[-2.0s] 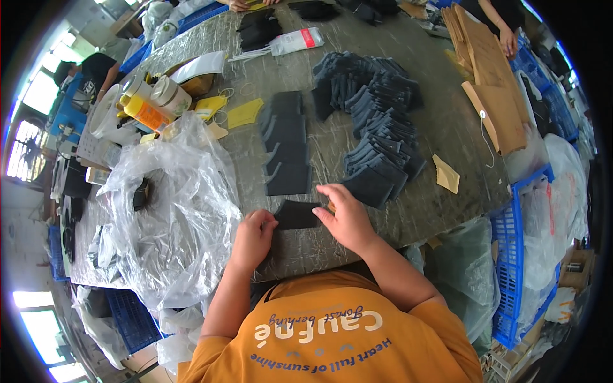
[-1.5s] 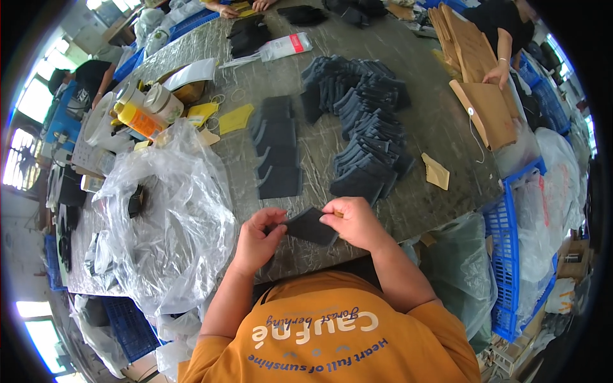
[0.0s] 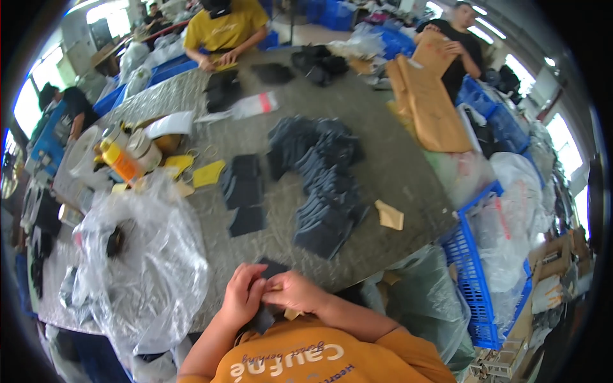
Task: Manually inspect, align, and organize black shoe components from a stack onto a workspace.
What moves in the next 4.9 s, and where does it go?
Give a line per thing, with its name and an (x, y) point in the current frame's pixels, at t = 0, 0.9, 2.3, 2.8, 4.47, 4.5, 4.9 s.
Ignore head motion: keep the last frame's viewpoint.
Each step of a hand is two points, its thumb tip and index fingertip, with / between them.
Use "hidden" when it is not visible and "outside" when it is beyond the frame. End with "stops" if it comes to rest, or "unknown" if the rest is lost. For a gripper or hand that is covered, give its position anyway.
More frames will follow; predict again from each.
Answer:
thin black adhesive patch: (263, 316) (259, 321) (261, 303) (263, 303) (268, 285) (267, 285) (262, 273)
left hand: (260, 282)/(262, 270) (271, 284)/(270, 265) (257, 298)/(257, 293) (259, 298)/(258, 293) (243, 284)/(252, 276) (243, 285)/(252, 276) (236, 278)/(237, 274)
right hand: (261, 297)/(259, 298) (263, 301)/(260, 302) (268, 295)/(268, 295) (268, 295)/(267, 295) (284, 280)/(286, 281) (284, 280)/(286, 280) (365, 259)/(368, 260)

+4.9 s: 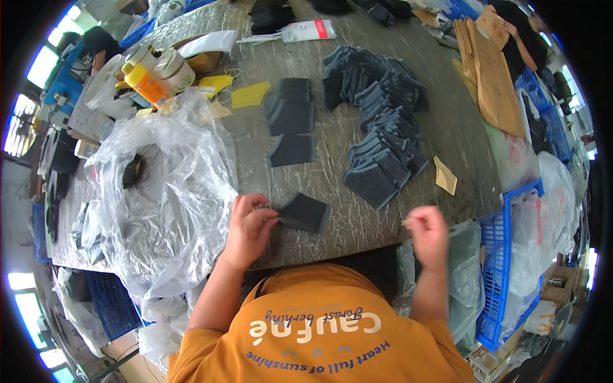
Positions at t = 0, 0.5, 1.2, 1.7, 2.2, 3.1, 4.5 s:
bundle of black shoe pieces with tan backing: (132, 171) (132, 171) (132, 171) (132, 171) (132, 171) hidden (213, 193)
left hand: (268, 218)/(271, 214) (274, 214)/(274, 213) (276, 214)/(274, 212) (274, 218)/(273, 210) (281, 225)/(277, 200) (307, 136)/(304, 109) (179, 211)/(174, 204)
right hand: (410, 219)/(413, 221) (419, 225)/(422, 223) (320, 244)/(321, 237) (304, 253)/(307, 234) (318, 221)/(326, 204) (375, 177)/(379, 151) (213, 198)/(224, 166)

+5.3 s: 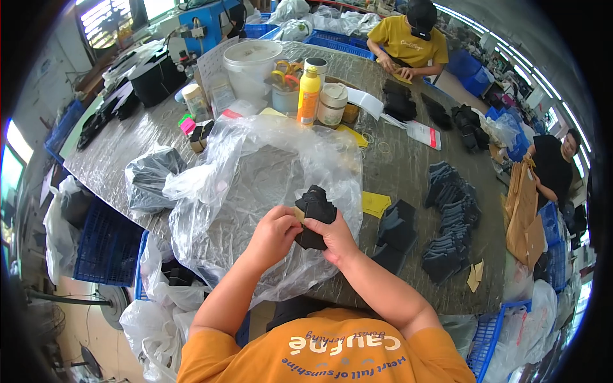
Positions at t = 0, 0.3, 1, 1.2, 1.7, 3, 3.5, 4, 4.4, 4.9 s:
bundle of black shoe pieces with tan backing: (314, 217) (317, 207) (321, 207) (330, 201) (325, 198) (302, 198) stops
small stack of tan-backed black patches: hidden hidden hidden hidden hidden (319, 212) (344, 270) (361, 284) (366, 277) (365, 280)
left hand: (298, 230)/(297, 226) (297, 247)/(296, 245) (302, 253)/(297, 249) (306, 249)/(302, 248) (266, 215)/(262, 216) (285, 214)/(281, 216) (328, 278)/(327, 259) (355, 283)/(359, 268) (361, 246)/(363, 234) (369, 253)/(381, 253)
right hand: (309, 217)/(311, 207) (316, 202)/(317, 197) (331, 201)/(324, 199) (335, 196)/(337, 198) (331, 192)/(333, 188) (320, 219)/(330, 206) (355, 283)/(348, 263) (364, 290)/(368, 278) (367, 302)/(377, 285) (375, 288)/(380, 270)

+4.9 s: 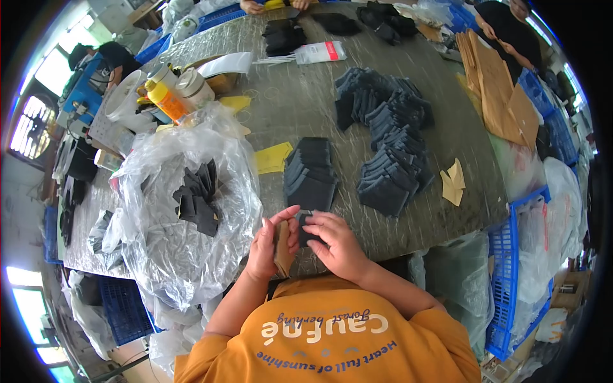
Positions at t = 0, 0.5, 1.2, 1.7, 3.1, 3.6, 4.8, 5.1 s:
small stack of tan-backed black patches: (283, 248) (307, 244) (303, 249) hidden hidden hidden hidden hidden
left hand: (268, 219)/(294, 209) (311, 257)/(310, 213) (306, 249)/(312, 223) (310, 258)/(313, 249) (283, 240)/(282, 241) (284, 242)/(280, 242) (285, 234)/(281, 234) (285, 235)/(280, 234)
right hand: (308, 249)/(305, 228) (310, 243)/(312, 240) (305, 249)/(308, 249) (315, 249)/(308, 248) (331, 250)/(335, 250) (330, 251)/(320, 242) (325, 254)/(318, 246) (322, 253)/(321, 250)

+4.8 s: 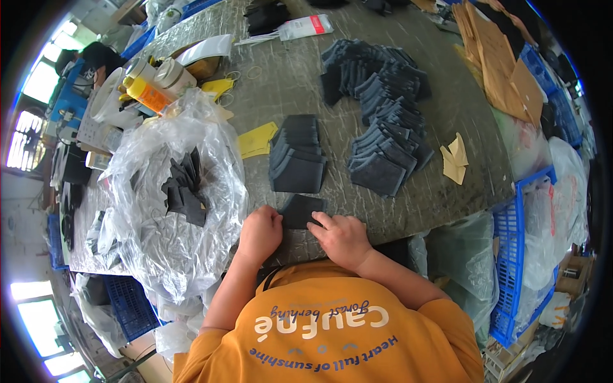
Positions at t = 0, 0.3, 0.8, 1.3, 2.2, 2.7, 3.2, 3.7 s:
tan backing paper scraps: (454, 160) (454, 160) (454, 160) (454, 160) (450, 155) (474, 233) hidden hidden
small stack of tan-backed black patches: hidden hidden hidden hidden (279, 265) (273, 244) (287, 240) (287, 233)
black shoe panel: (302, 211) (301, 211) (303, 211) (309, 185) (307, 192) stops
left hand: (277, 218)/(273, 217) (277, 218)/(272, 218) (270, 243)/(286, 217) (283, 209)/(297, 186) (282, 248)/(308, 239) (266, 219)/(295, 210) (276, 226)/(306, 204) (293, 253)/(281, 197)
right hand: (320, 237)/(312, 229) (317, 236)/(315, 233) (323, 231)/(328, 222) (373, 189)/(382, 177) (450, 164)/(464, 155) (471, 238)/(475, 237) (426, 198)/(426, 195) (287, 236)/(289, 233)

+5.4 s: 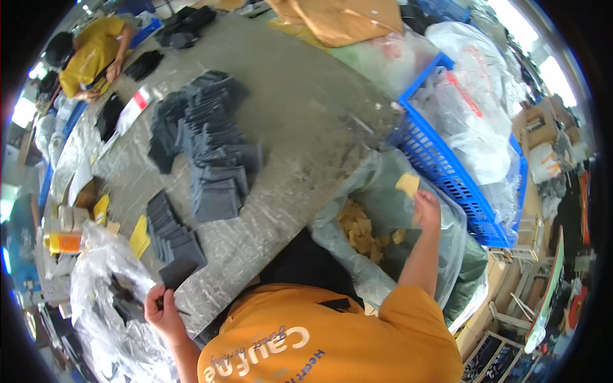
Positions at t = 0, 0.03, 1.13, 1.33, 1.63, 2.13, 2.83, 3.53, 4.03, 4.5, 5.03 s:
tan backing paper piece: (408, 185) (399, 194) hidden hidden hidden hidden hidden hidden hidden hidden hidden
thin black adhesive patch: (177, 272) (177, 272) (180, 261) (180, 262) (175, 264) (174, 264) (174, 269) (162, 281) (162, 281) hidden hidden
thin black adhesive patch: hidden hidden hidden hidden hidden hidden hidden hidden hidden (210, 295) (202, 273)
left hand: (168, 293)/(162, 289) (168, 293)/(162, 289) (188, 269)/(188, 270) (186, 269)/(187, 270) (186, 269)/(187, 270) (187, 269)/(187, 270) (196, 276)/(193, 274) (181, 304)/(204, 282) (200, 294)/(186, 273) (186, 293)/(186, 276) (186, 289)/(182, 291)
right hand: (416, 194)/(415, 192) (408, 201)/(407, 200) (232, 265)/(227, 262) (233, 267)/(223, 261) (232, 272)/(219, 257) (233, 276)/(217, 257) (212, 257)/(203, 241) (217, 269)/(196, 253) (208, 293)/(210, 289) (207, 281)/(202, 285) (235, 222)/(239, 229)

